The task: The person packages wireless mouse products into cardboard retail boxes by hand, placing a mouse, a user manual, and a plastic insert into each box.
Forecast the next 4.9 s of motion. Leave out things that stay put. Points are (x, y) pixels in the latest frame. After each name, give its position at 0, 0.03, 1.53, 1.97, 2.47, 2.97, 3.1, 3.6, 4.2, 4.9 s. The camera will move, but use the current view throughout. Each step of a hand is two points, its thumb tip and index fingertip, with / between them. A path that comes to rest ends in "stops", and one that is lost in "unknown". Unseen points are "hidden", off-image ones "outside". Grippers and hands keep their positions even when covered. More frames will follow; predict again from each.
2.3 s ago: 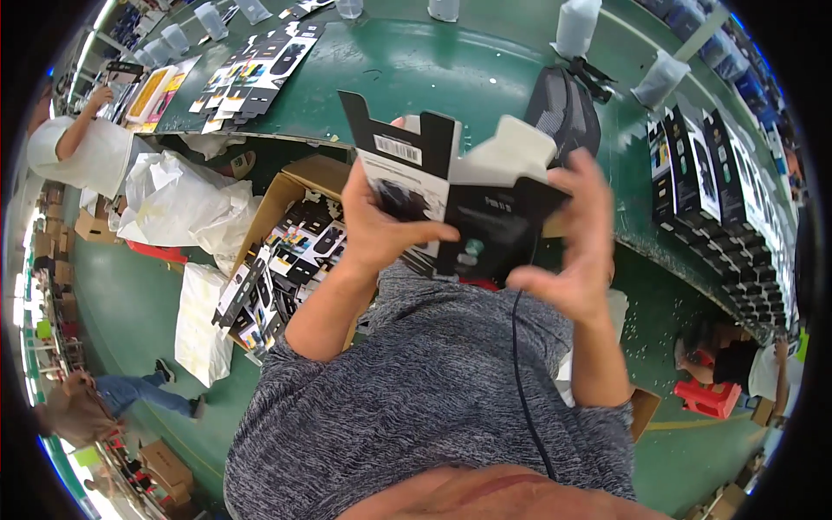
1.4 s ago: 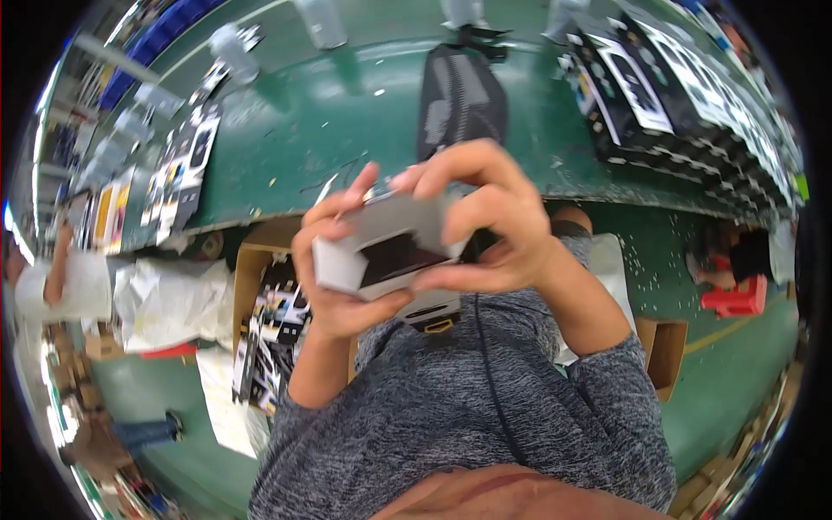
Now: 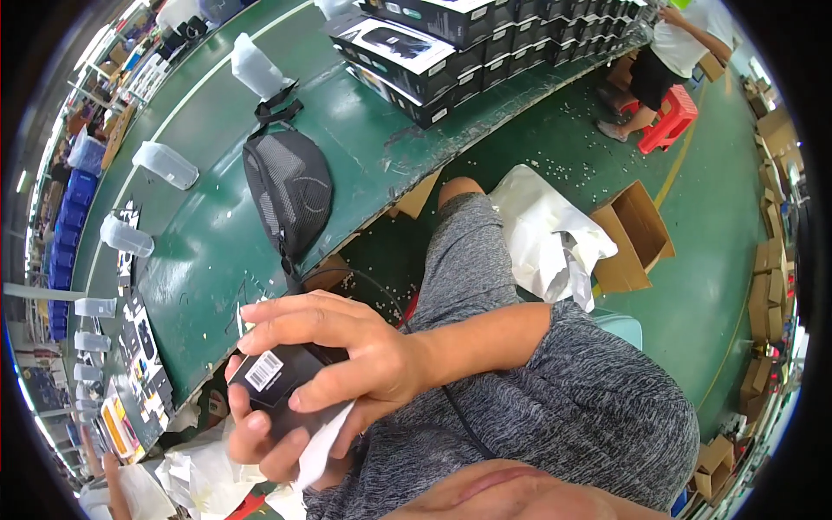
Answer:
black and white retail box: (293, 390) (295, 385) (329, 344) (369, 47) (389, 15) (383, 24) stops
black and white retail box: (126, 257) (126, 257) (126, 257) (126, 257) (126, 257) (126, 257) (126, 257) (140, 263) (125, 283) (154, 322)
left hand: (327, 443)/(282, 422) (333, 439)/(284, 421) (361, 377)/(272, 309) (302, 398)/(216, 399) (305, 383)/(247, 373) (175, 286)/(159, 275) (152, 262)/(136, 259) (151, 230)/(142, 232) (102, 258)/(94, 256) (153, 372)/(143, 375)
right hand: (338, 452)/(297, 400) (337, 452)/(300, 399) (320, 354)/(283, 291) (379, 102)/(382, 33) (400, 45)/(414, 1) (374, 197)/(371, 185) (381, 201)/(374, 190) (401, 218)/(400, 206) (388, 208)/(387, 200) (361, 212)/(353, 193)

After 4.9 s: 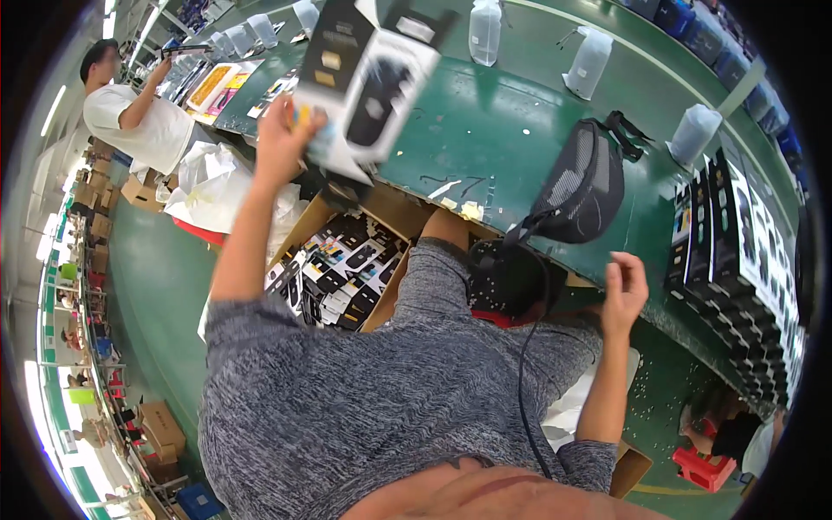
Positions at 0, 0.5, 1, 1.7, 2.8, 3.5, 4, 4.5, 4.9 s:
black and white retail box: (364, 91) (436, 263) (484, 286) (496, 247) (557, 348) (518, 345) (514, 335) (568, 253) (669, 237)
left hand: (331, 121)/(315, 109) (434, 356)/(452, 191) (454, 350)/(488, 209) (514, 295)/(468, 192) (506, 368)/(514, 370) (467, 365)/(498, 237) (488, 380)/(540, 284) (498, 347)/(509, 276) (624, 284)/(653, 237)
right hand: (594, 268)/(604, 253) (452, 327)/(458, 263) (494, 319)/(523, 285) (487, 303)/(553, 251) (522, 397)/(520, 329) (503, 358)/(563, 303) (515, 340)/(515, 277) (567, 315)/(598, 288) (625, 300)/(650, 292)

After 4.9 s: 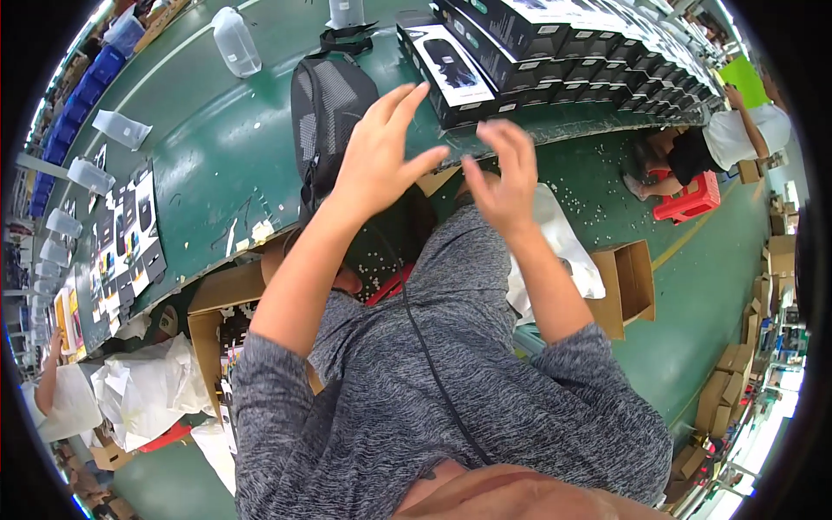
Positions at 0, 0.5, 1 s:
black and white retail box: (446, 71) (448, 65) (467, 72)
left hand: (445, 152)/(430, 87) (470, 117)/(464, 72) (167, 218)/(129, 221)
right hand: (467, 163)/(481, 134) (463, 231)/(461, 226) (480, 222)/(477, 220)

